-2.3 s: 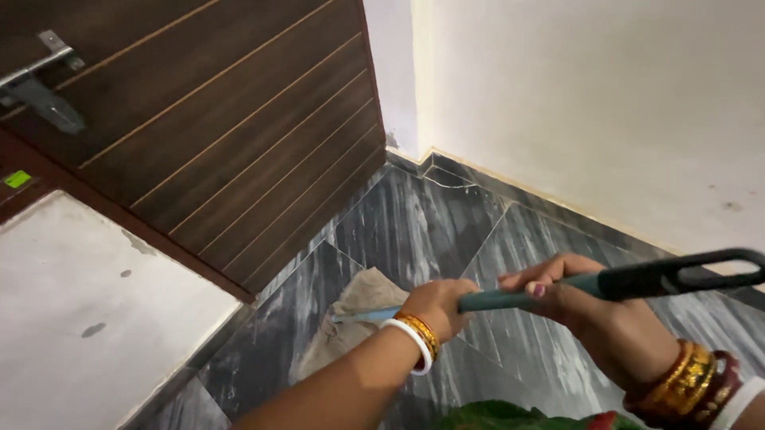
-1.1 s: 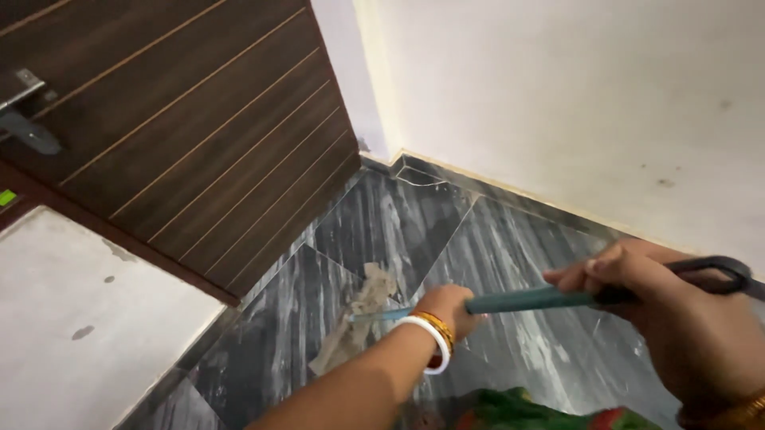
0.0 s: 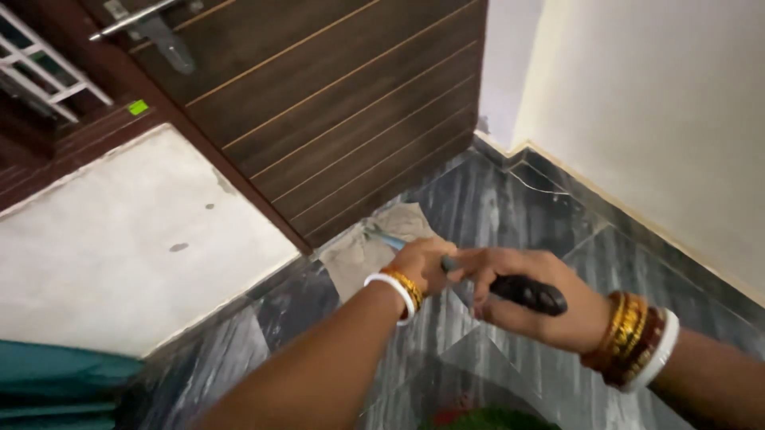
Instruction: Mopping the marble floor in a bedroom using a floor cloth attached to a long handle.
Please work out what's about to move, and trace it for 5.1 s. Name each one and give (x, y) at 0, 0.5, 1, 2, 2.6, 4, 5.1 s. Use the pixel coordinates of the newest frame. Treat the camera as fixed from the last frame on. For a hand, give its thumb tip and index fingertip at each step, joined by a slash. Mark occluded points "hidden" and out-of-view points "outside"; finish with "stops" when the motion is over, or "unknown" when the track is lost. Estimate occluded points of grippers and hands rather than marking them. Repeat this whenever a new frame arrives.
blue-handled mop with beige floor cloth: (448, 264) (460, 248) (546, 286) (449, 271) (497, 312) (432, 362) outside
left hand: (463, 270)/(454, 265) (472, 261)/(459, 250) (556, 306)/(525, 294) (454, 285)/(442, 277) (501, 322)/(481, 301) (434, 367)/(421, 356) outside
right hand: (483, 312)/(481, 297) (494, 274)/(501, 275) (619, 324)/(633, 324) (486, 309)/(491, 302) (562, 365)/(584, 365) outside outside

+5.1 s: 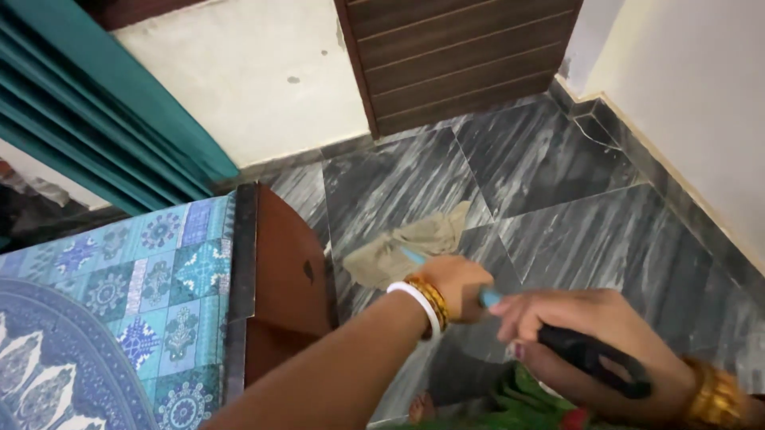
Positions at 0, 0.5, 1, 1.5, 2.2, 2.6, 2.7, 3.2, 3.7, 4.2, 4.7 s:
blue-handled mop with beige floor cloth: (490, 297) (396, 238) (402, 342) outside (423, 413) (412, 410) outside outside outside outside hidden
left hand: (479, 311)/(473, 303) (414, 258)/(405, 249) (427, 341)/(414, 325) outside (421, 400)/(423, 387) (430, 392)/(422, 377) (432, 423)/(423, 405) outside outside outside outside
right hand: (520, 354)/(532, 349) (388, 270)/(392, 263) outside outside outside outside outside unknown

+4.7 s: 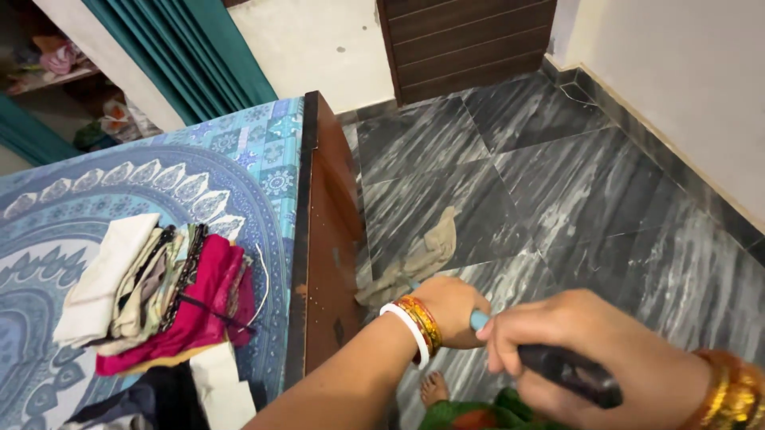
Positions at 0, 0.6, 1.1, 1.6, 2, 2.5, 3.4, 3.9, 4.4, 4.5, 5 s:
blue-handled mop with beige floor cloth: (479, 320) (426, 289) (404, 229) (452, 269) (517, 385) (507, 320) (481, 298) outside (557, 407) (541, 391) outside
left hand: (490, 335)/(473, 326) (440, 302)/(437, 293) (425, 250)/(417, 248) (466, 287)/(452, 283) (521, 392)/(500, 381) (505, 331)/(494, 324) (480, 313)/(471, 305) outside (536, 401)/(530, 390) (525, 391)/(520, 379) outside/(544, 427)
right hand: (528, 375)/(528, 362) (430, 322)/(431, 315) (398, 241)/(396, 232) (460, 295)/(469, 292) outside (543, 368)/(553, 365) (515, 339)/(514, 326) outside outside outside outside

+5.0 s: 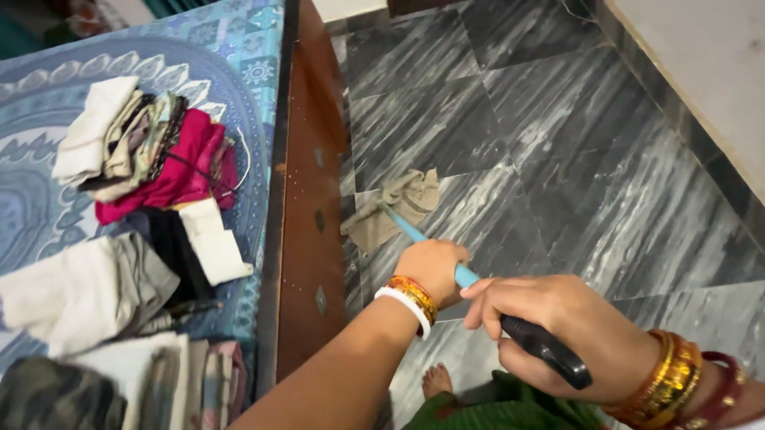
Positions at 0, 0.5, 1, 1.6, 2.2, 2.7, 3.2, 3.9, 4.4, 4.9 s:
blue-handled mop with beige floor cloth: (464, 276) outside (603, 360) (578, 255) (616, 403) (738, 401) (503, 310) (558, 429) outside (546, 375)
left hand: (465, 284)/(457, 275) (547, 418)/(525, 405) (563, 350)/(554, 341) (569, 270)/(550, 265) (584, 385)/(564, 381) (690, 374)/(654, 366) (497, 315)/(480, 302) (517, 404)/(511, 397) outside (503, 358)/(494, 351)
right hand: (508, 343)/(506, 333) outside outside (749, 226)/(752, 245) outside outside (662, 256)/(671, 263) outside outside outside

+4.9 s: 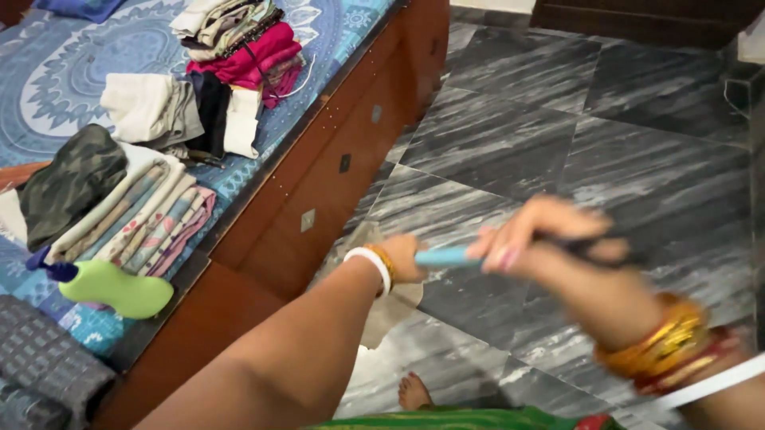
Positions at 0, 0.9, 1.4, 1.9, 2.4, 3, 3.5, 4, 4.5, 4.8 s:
blue-handled mop with beige floor cloth: (428, 257) (438, 284) (463, 378) (524, 399) (449, 271) (342, 188) (293, 209) (260, 195) (282, 205) (278, 202)
left hand: (427, 272)/(425, 266) (432, 300)/(431, 295) (442, 379)/(437, 373) (503, 392)/(495, 381) (464, 292)/(452, 285) (361, 205)/(360, 210) (317, 226)/(316, 231) (283, 220)/(282, 224) (304, 231)/(304, 237) (300, 228)/(301, 232)
right hand: (518, 248)/(524, 257) (523, 311)/(538, 319) outside (713, 353)/(712, 353) (597, 44)/(592, 94) outside/(356, 9) (256, 49)/(270, 51) (222, 58)/(222, 54) (220, 79)/(224, 77) (208, 76)/(214, 74)

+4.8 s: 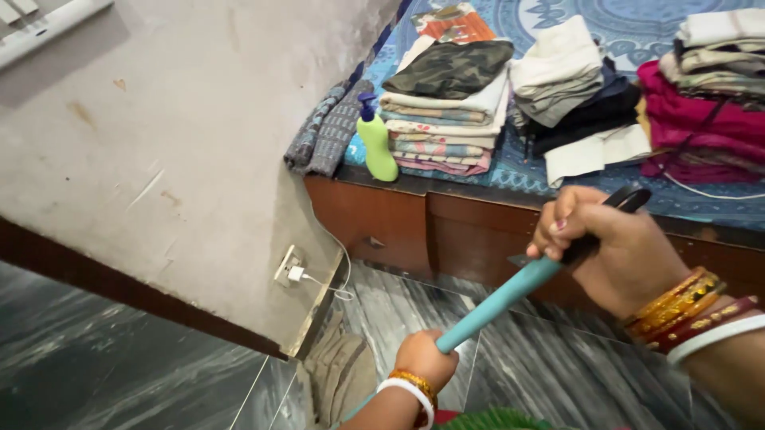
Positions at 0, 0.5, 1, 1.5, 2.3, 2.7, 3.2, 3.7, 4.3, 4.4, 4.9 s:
blue-handled mop with beige floor cloth: (449, 340) (428, 290) (421, 288) (498, 310) (489, 308) (411, 270) (404, 261) (494, 303) (587, 339) (558, 337) (552, 332)
left hand: (450, 349)/(447, 349) (430, 306)/(429, 302) (424, 309)/(422, 303) (491, 333)/(487, 325) (473, 327)/(479, 313) (415, 289)/(409, 286) (400, 283)/(396, 281) (475, 330)/(468, 324) (561, 361)/(559, 356) (536, 354)/(536, 350) (535, 352)/(527, 348)
right hand: (567, 223)/(576, 228) (551, 224)/(557, 226) (540, 222)/(540, 228) (690, 245)/(693, 252) (667, 275)/(658, 287) (524, 204)/(513, 222) (497, 206)/(487, 218) (686, 245)/(655, 279) outside outside outside

